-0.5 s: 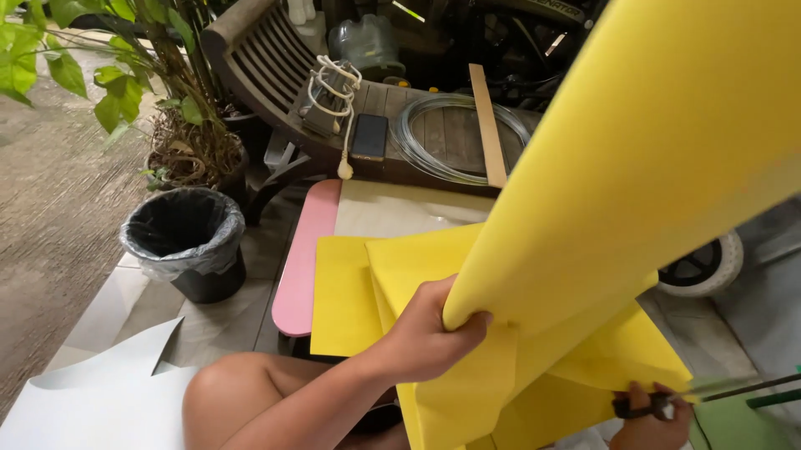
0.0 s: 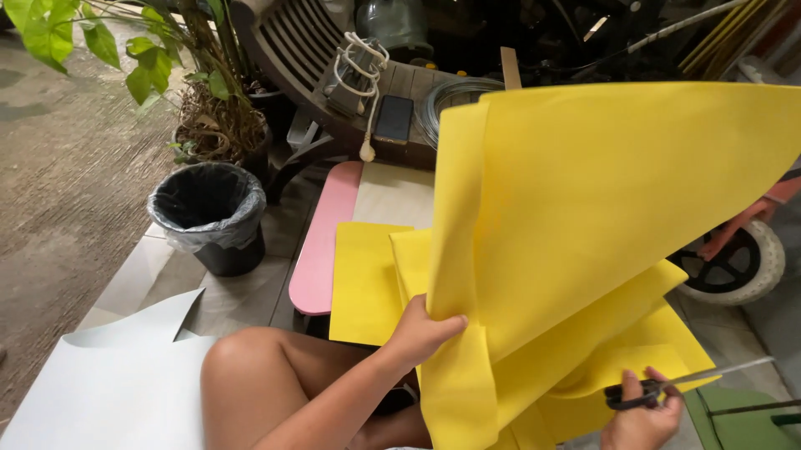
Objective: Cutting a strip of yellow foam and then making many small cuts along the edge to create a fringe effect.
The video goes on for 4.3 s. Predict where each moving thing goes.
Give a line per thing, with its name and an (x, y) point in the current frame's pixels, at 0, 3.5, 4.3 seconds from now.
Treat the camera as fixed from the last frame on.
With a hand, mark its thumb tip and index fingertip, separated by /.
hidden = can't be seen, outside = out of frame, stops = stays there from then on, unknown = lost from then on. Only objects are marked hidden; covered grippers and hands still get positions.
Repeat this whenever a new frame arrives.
large rolled yellow foam sheet: (551, 244) hidden (127, 270)
long yellow foam strip: (607, 369) (149, 399) (367, 311)
black-handled scissors: (663, 386) (223, 324) (533, 296)
right hand: (631, 376)/(653, 373) (204, 366)/(208, 338) (505, 295)/(518, 287)

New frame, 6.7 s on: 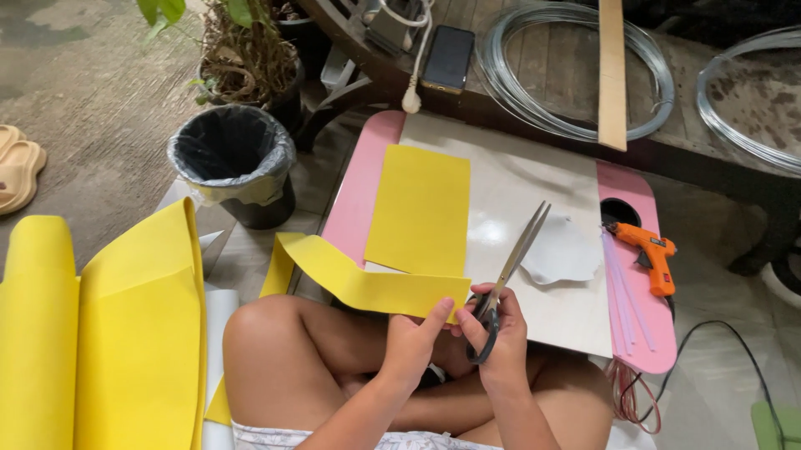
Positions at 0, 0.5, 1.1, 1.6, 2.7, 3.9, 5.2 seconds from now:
long yellow foam strip: (357, 288) (344, 266) (350, 251) (352, 250) (356, 253) (357, 255) (276, 334)
black-handled scissors: (499, 288) (488, 346) (461, 348) (463, 347) (467, 351) (467, 351) (272, 152)
left hand: (448, 304)/(448, 293) (416, 299)/(413, 287) (418, 320)/(419, 306) (422, 324)/(423, 306) (430, 318)/(427, 305) (424, 307)/(420, 299) (310, 351)/(303, 330)
right hand: (460, 315)/(475, 291) (483, 378)/(480, 362) (464, 384)/(451, 365) (462, 386)/(463, 374) (464, 379)/(455, 329) (461, 377)/(450, 330) (271, 134)/(265, 159)

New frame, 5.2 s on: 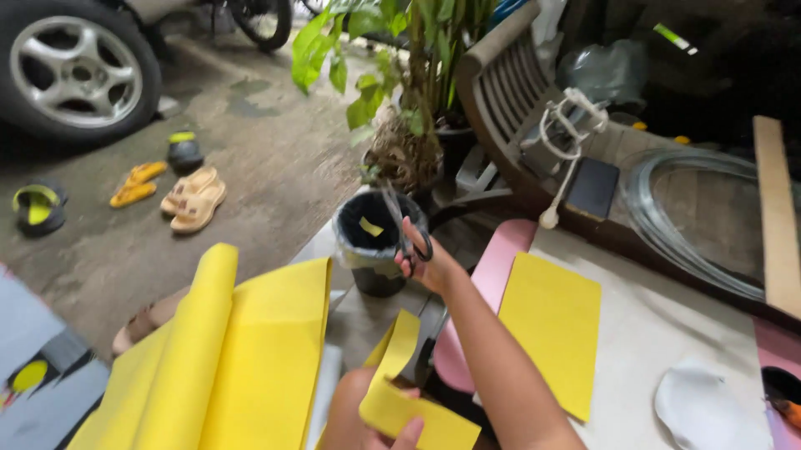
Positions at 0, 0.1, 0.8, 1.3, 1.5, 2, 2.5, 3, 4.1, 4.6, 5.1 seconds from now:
long yellow foam strip: (386, 400) (378, 396) (487, 375) (482, 382) (482, 381) (483, 381) (482, 378) (467, 377) (393, 400) (388, 403) (447, 353)
black-handled scissors: (404, 233) (412, 234) (665, 431) outside outside outside outside outside (473, 254) (428, 215) (582, 385)
thin yellow foam sliver: hidden hidden hidden hidden hidden hidden hidden (610, 402) (445, 261) hidden hidden
left hand: (415, 427)/(407, 403) (406, 405)/(399, 381) (595, 439)/(592, 403) (592, 412)/(583, 413) (592, 408)/(583, 411) (589, 408)/(581, 413) (588, 411)/(580, 414) (557, 393)/(548, 387) (465, 395)/(465, 397) (459, 392)/(456, 393) (528, 368)/(528, 368)
right hand: (410, 219)/(394, 236) (423, 233)/(404, 240) outside/(624, 421) outside outside outside outside outside (452, 273)/(461, 251) (412, 225)/(422, 216) (569, 403)/(560, 386)

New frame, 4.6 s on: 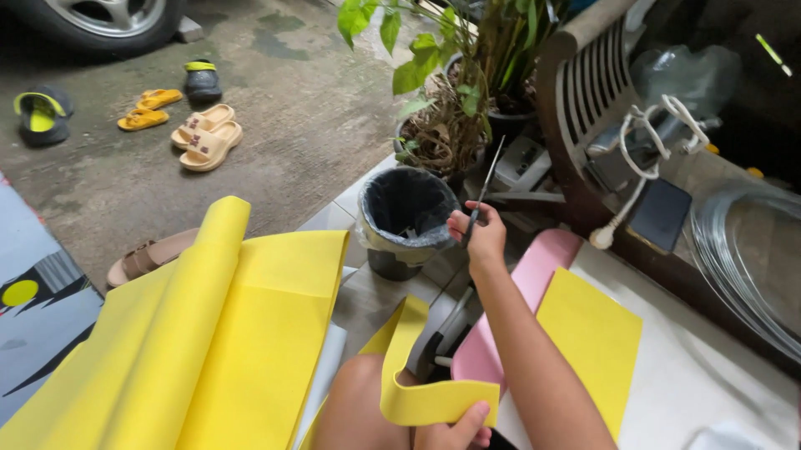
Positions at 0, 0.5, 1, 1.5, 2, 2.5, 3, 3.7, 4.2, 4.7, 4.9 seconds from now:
long yellow foam strip: (400, 402) (484, 374) (517, 397) (514, 397) stops
black-handled scissors: (478, 206) (632, 441) outside outside outside outside outside outside outside stops
left hand: (480, 409)/(475, 407) (578, 415)/(575, 410) outside outside outside outside/(613, 449) outside/(611, 445) outside/(613, 449) stops
right hand: (458, 214)/(471, 206) outside/(602, 432) outside outside outside outside outside outside outside stops

